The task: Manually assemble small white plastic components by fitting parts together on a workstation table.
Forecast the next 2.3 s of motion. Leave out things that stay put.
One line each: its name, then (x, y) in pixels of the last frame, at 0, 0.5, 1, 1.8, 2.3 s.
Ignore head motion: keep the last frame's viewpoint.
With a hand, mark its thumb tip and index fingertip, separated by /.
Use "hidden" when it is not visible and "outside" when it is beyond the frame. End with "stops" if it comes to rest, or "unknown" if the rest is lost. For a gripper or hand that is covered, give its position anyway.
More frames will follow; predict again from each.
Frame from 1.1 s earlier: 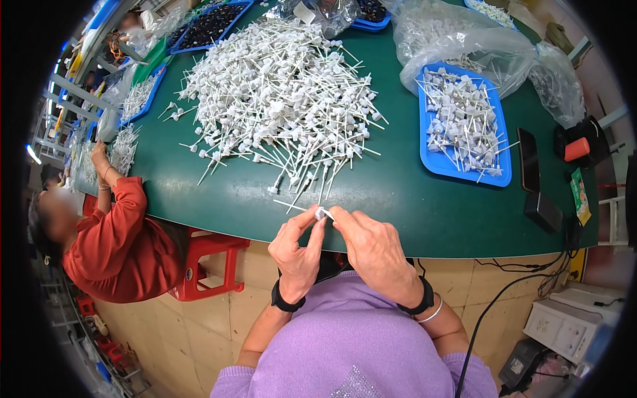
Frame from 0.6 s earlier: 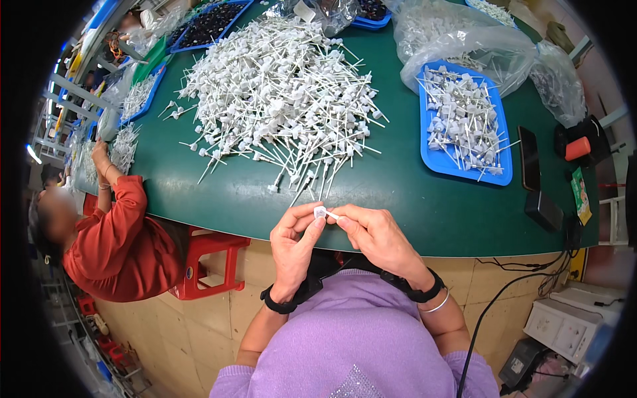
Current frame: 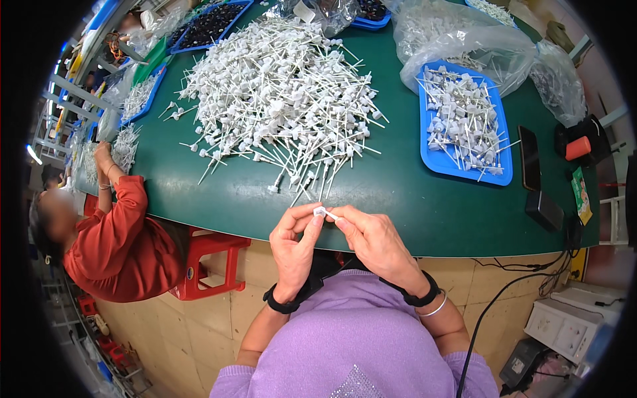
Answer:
right hand: (338, 221)/(334, 216) (336, 223)/(333, 219) (335, 221)/(327, 229) (333, 221)/(329, 218) (332, 225)/(331, 218)

